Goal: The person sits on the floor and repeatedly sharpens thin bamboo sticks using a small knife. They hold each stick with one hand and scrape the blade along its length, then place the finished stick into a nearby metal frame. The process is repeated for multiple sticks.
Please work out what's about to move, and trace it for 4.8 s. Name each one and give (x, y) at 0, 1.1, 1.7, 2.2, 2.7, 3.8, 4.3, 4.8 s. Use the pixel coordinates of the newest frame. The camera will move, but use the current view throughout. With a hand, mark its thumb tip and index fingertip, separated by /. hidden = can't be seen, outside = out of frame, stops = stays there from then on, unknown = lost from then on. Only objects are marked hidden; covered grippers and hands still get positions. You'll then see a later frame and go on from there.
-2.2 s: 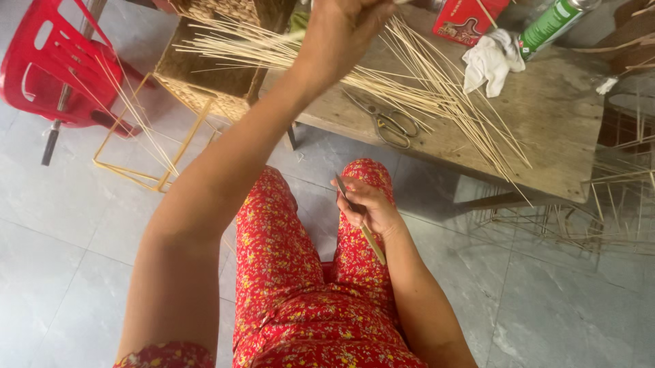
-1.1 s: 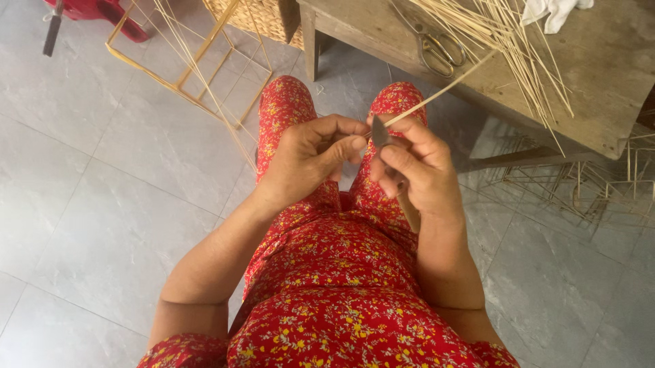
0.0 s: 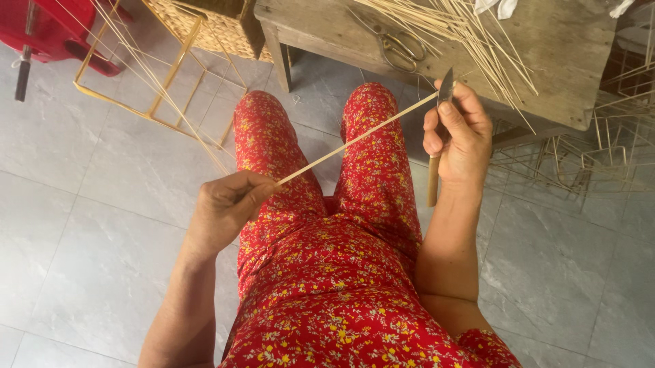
small knife with wooden handle: (437, 140) (403, 149) (441, 141) (432, 127) (466, 111) (355, 179) (464, 129) (369, 185)
thin bamboo strip: (307, 168) (311, 159) (289, 153) (286, 163) (280, 160) (330, 146) (296, 173) (333, 159)
left hand: (270, 189)/(277, 188) (277, 180)/(282, 185) (252, 178)/(257, 180) (248, 183)/(252, 182) (244, 182)/(247, 180) (292, 177)/(298, 179) (279, 187)/(285, 189) (316, 171)/(321, 173)
right hand: (448, 102)/(444, 83) (401, 114)/(394, 100) (446, 109)/(466, 63) (411, 104)/(418, 37) (461, 67)/(476, 10) (333, 149)/(325, 143) (479, 89)/(482, 83) (354, 153)/(346, 149)

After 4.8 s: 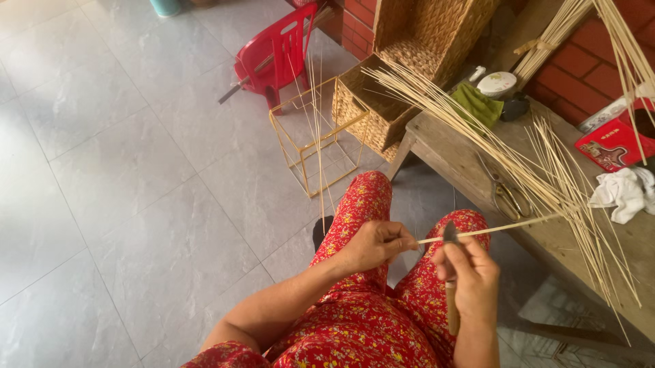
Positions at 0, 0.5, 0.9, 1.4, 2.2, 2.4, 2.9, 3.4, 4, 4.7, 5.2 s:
small knife with wooden handle: (450, 278) (535, 291) (438, 276) (504, 274) (453, 264) (475, 265) (482, 278) (477, 265) (444, 265) (435, 280) (454, 275)
thin bamboo strip: (430, 240) (404, 248) (438, 233) (414, 241) (430, 232) (424, 237) (429, 219) (515, 226) (517, 207) (439, 237) (484, 224)
left hand: (412, 243)/(413, 246) (387, 249)/(388, 253) (403, 237)/(405, 243) (376, 241)/(378, 246) (394, 234)/(396, 239) (386, 241)/(389, 244) (392, 226)/(391, 231) (392, 241)/(398, 243) (396, 237)/(402, 241) (410, 245)/(414, 248) (408, 247)/(416, 244)
right hand: (449, 245)/(443, 238) (563, 261)/(564, 252) (430, 251)/(428, 230) (515, 246)/(510, 237) (450, 235)/(443, 228) (479, 237)/(473, 231) (490, 249)/(490, 228) (482, 235)/(477, 221) (439, 237)/(436, 222) (431, 252)/(428, 239) (448, 245)/(446, 240)

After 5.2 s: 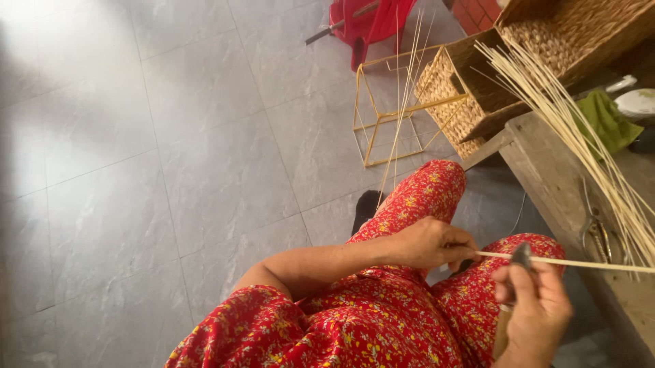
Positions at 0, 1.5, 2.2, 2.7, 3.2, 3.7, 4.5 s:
small knife with wooden handle: (509, 301) (524, 315) (515, 300) (473, 286) (551, 304) (517, 295) (475, 276)
thin bamboo strip: (573, 263) (588, 273) (589, 263) (612, 280) (600, 274) (584, 262) (556, 231)
left hand: (470, 255)/(478, 255) (465, 261)/(468, 262) (454, 249)/(460, 249) (453, 235)/(451, 237) (440, 238)/(441, 242) (441, 238)/(443, 241) (447, 249)/(444, 257)
right hand: (514, 268)/(512, 262) (536, 279)/(539, 265) (528, 267)/(527, 258) (475, 256)/(479, 236) (572, 277)/(575, 262) (534, 263)/(535, 252) (472, 255)/(473, 236)

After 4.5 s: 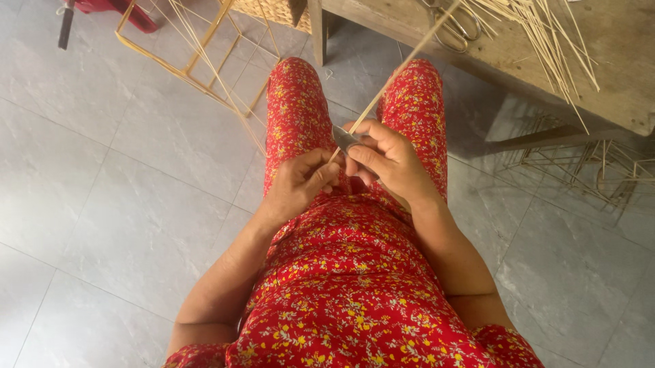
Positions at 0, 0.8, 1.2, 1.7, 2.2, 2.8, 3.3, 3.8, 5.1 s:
small knife with wooden handle: (370, 168) (404, 147) (394, 156) (421, 142) (396, 155) (435, 138) (455, 133) (410, 142) (403, 144)
thin bamboo strip: (399, 72) (418, 82) (411, 83) (388, 120) (392, 101) (345, 148) (256, 117) (193, 95) hidden
small bunch of bamboo strips: (207, 61) (207, 61) (207, 61) (207, 61) (207, 61) (207, 61) (207, 61) (207, 61) (192, 63)
left hand: (332, 165)/(340, 171) (304, 189)/(308, 162) (329, 162)/(342, 165) (293, 193)/(305, 177) (340, 144)/(349, 148) (311, 172)/(320, 170) (237, 145)/(254, 147) (164, 44)/(165, 34) (187, 34)/(184, 39)
right hand: (354, 152)/(344, 135) (394, 114)/(388, 110) (384, 123)/(378, 117) (417, 105)/(413, 98) (384, 120)/(381, 110) (435, 102)/(433, 91) (465, 94)/(471, 72) (408, 108)/(406, 91) (401, 112)/(398, 102)

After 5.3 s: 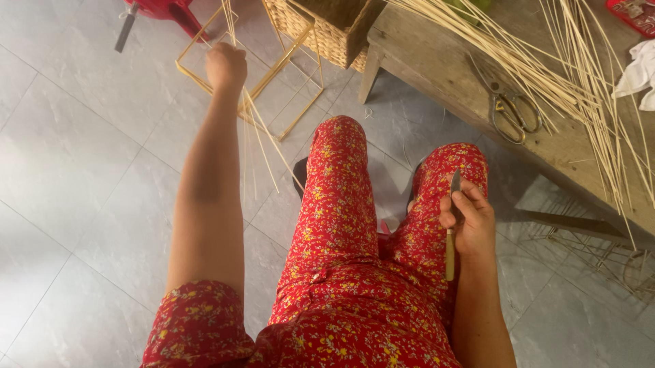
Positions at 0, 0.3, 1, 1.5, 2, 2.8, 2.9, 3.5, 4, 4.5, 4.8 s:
small knife with wooden handle: (450, 226) (451, 224) (449, 221) (444, 217) (436, 205) (442, 195) (441, 195) (444, 196) (445, 200) (450, 205) (474, 217)
thin bamboo strip: hidden hidden hidden hidden hidden hidden hidden hidden (503, 4) (430, 112) (397, 174)
small bunch of bamboo strips: (244, 90) (250, 84) (251, 84) (249, 88) (231, 51) stops
left hand: (242, 49)/(232, 53) (232, 43)/(229, 49) (226, 11)/(221, 12) (242, 18)/(234, 7) (423, 18)/(422, 16) (444, 10)/(453, 8) (453, 4)/(458, 5) outside (495, 4)/(494, 6) (427, 122)/(439, 103) (394, 182)/(405, 171)
right hand: (456, 192)/(451, 179) (456, 190)/(452, 177) (454, 188)/(449, 174) (448, 186)/(443, 172) (437, 176)/(430, 165) (444, 168)/(433, 153) (444, 168)/(435, 152) (448, 166)/(436, 152) (449, 169)/(439, 154) (461, 174)/(458, 150) (494, 188)/(498, 153)

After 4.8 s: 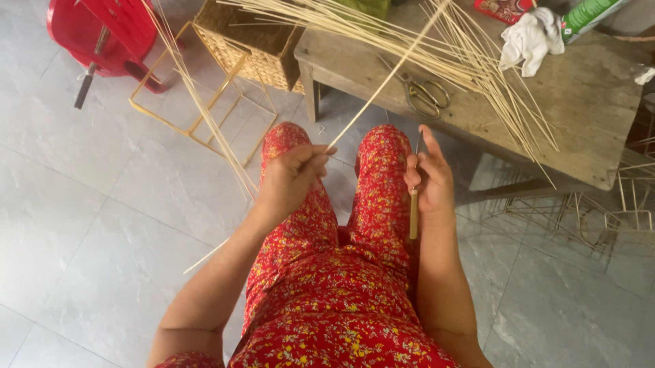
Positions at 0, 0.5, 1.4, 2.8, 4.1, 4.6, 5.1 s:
small knife with wooden handle: (416, 186) (378, 217) (449, 195) (446, 202) (417, 197) (467, 201) (379, 203)
thin bamboo strip: (327, 149) (356, 186) (322, 215) (293, 196) (344, 199) (310, 185) (329, 186)
left hand: (326, 156)/(335, 147) (330, 210)/(340, 202) (296, 229)/(303, 221) (281, 206)/(289, 203) (321, 216)/(324, 210) (285, 207)/(293, 202) (309, 203)/(316, 197)
right hand: (424, 156)/(423, 128) (363, 192)/(354, 182) (458, 158)/(455, 147) (450, 165)/(450, 140) (413, 166)/(406, 160) (484, 162)/(484, 141) (366, 178)/(358, 178)

